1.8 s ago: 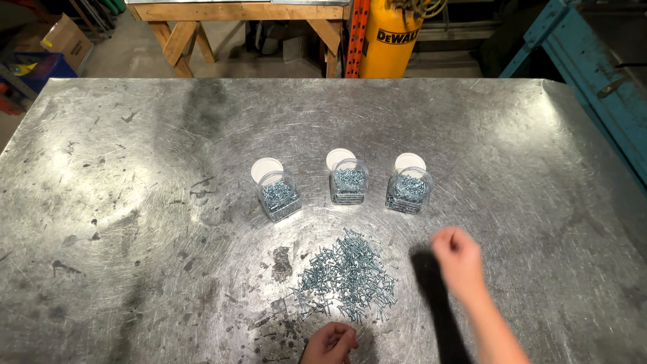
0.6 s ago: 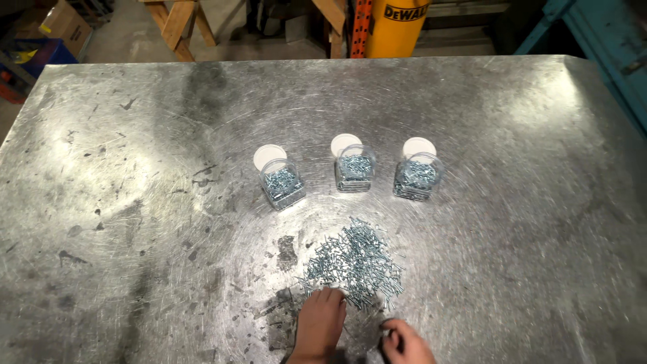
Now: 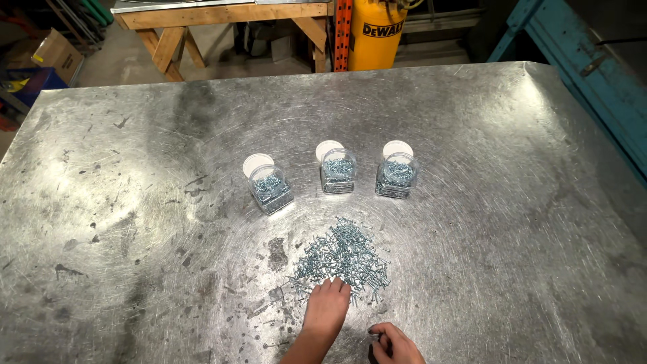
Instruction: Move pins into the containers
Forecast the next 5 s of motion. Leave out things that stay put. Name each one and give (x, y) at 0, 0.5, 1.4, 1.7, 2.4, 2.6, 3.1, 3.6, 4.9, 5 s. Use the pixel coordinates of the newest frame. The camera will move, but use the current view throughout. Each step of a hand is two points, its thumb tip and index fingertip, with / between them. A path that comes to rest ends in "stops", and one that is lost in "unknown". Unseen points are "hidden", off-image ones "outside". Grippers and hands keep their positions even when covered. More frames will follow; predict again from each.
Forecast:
small silver pin: hidden (340, 292) (347, 307) (345, 303) (350, 302) (351, 303) (346, 311) (338, 308) hidden hidden
left hand: (328, 307)/(343, 296) (343, 293)/(343, 292) (343, 309)/(343, 312) (348, 311)/(348, 312) (347, 306)/(353, 305) (346, 306)/(351, 304) (346, 309)/(347, 310) (330, 307)/(330, 311) (249, 215)/(255, 224) (256, 250)/(261, 258)
right hand: (376, 345)/(372, 334) (374, 337)/(369, 330) (351, 311)/(350, 309) (351, 310)/(344, 299) (352, 310)/(350, 317) (352, 310)/(352, 317) (347, 315)/(344, 316) (347, 311)/(342, 312) (358, 319)/(352, 317) (357, 320)/(351, 319)

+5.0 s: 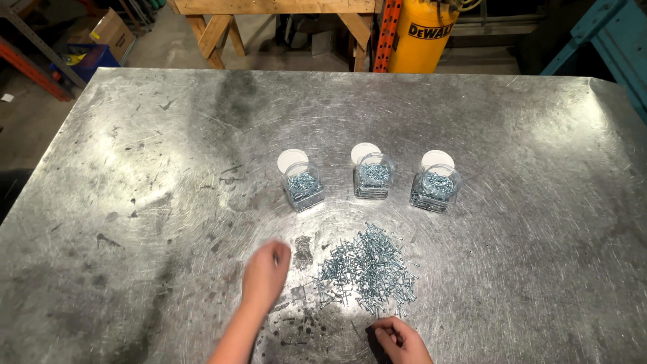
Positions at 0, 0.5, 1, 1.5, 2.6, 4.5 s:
small silver pin: hidden hidden (342, 308) (368, 321) (374, 322) (301, 168)
left hand: (286, 247)/(290, 255) (323, 311)/(319, 307) (346, 313)/(347, 313) (366, 321)/(364, 319) (370, 321)/(366, 323) (300, 171)/(295, 170)

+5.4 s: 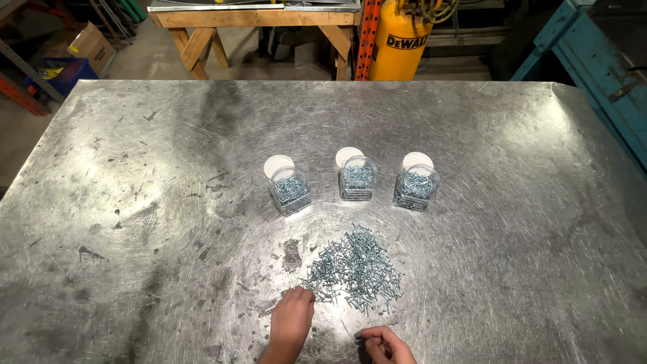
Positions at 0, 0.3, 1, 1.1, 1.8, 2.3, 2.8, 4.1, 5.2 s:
small silver pin: hidden (319, 298) (357, 322) (357, 322) (355, 315) (362, 320) (362, 318) (291, 176) hidden
left hand: (308, 303)/(311, 304) (320, 303)/(322, 302) (349, 322)/(352, 319) (348, 324)/(356, 321) (354, 315)/(355, 319) (360, 321)/(362, 322) (360, 317)/(359, 320) (284, 184)/(288, 188) (306, 296)/(306, 289)
right hand: (367, 343)/(360, 336) (368, 342)/(361, 335) (363, 326)/(362, 325) (364, 324)/(363, 327) (362, 330)/(360, 334) (361, 328)/(357, 330) (366, 322)/(362, 330) (369, 329)/(363, 327) (368, 342)/(362, 341)

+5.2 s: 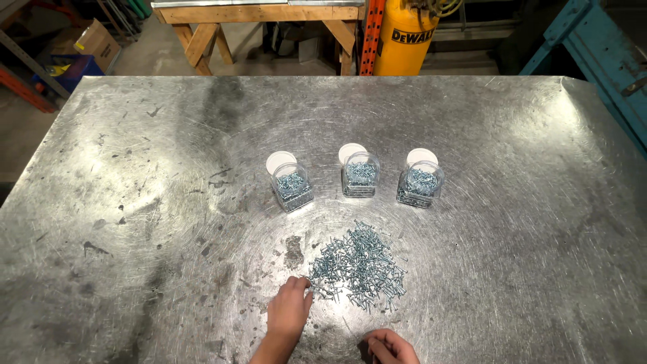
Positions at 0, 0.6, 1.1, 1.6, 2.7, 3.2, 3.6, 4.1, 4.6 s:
small silver pin: hidden (309, 280) (355, 323) (365, 326) (364, 326) (282, 187) (284, 166) hidden hidden
left hand: (308, 295)/(308, 287) (307, 291)/(308, 284) (350, 328)/(355, 323) (362, 328)/(357, 329) (361, 330)/(358, 323) (285, 191)/(284, 192) (287, 175)/(279, 173) (282, 219)/(282, 221) (303, 310)/(305, 307)
right hand: (370, 342)/(364, 341) (371, 342)/(365, 343) (366, 334)/(361, 326) (370, 331)/(366, 329) (370, 330)/(367, 331) (368, 333)/(366, 321) unknown

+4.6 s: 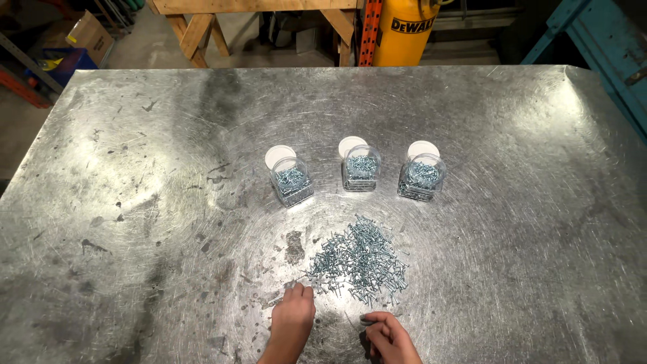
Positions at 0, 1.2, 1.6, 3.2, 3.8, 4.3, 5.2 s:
small silver pin: hidden hidden hidden hidden hidden (322, 272) (362, 303)
left hand: (304, 304)/(306, 301) (363, 332)/(361, 329) (364, 328)/(363, 325) (337, 320)/(337, 323) (316, 305)/(329, 293) (322, 288)/(325, 282) (361, 307)/(362, 305)
right hand: (368, 329)/(362, 320) (369, 332)/(368, 330) (374, 327)/(371, 329) (384, 186)/(383, 186) (386, 353)/(376, 345) (385, 346)/(375, 341) (378, 319)/(372, 309)

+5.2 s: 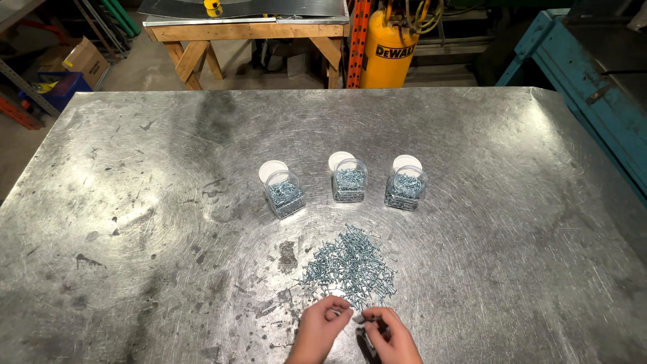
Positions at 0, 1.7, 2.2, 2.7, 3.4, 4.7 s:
small silver pin: (352, 308) (428, 226) (420, 184) hidden hidden hidden
small silver pin: hidden hidden hidden hidden (382, 305) (372, 330)
left hand: (351, 313)/(352, 311) (359, 334)/(357, 329) unknown
right hand: (368, 325)/(362, 315) (428, 228)/(425, 228) (422, 183)/(421, 188) (402, 245)/(401, 239) (379, 310)/(386, 313) (376, 334)/(371, 329)

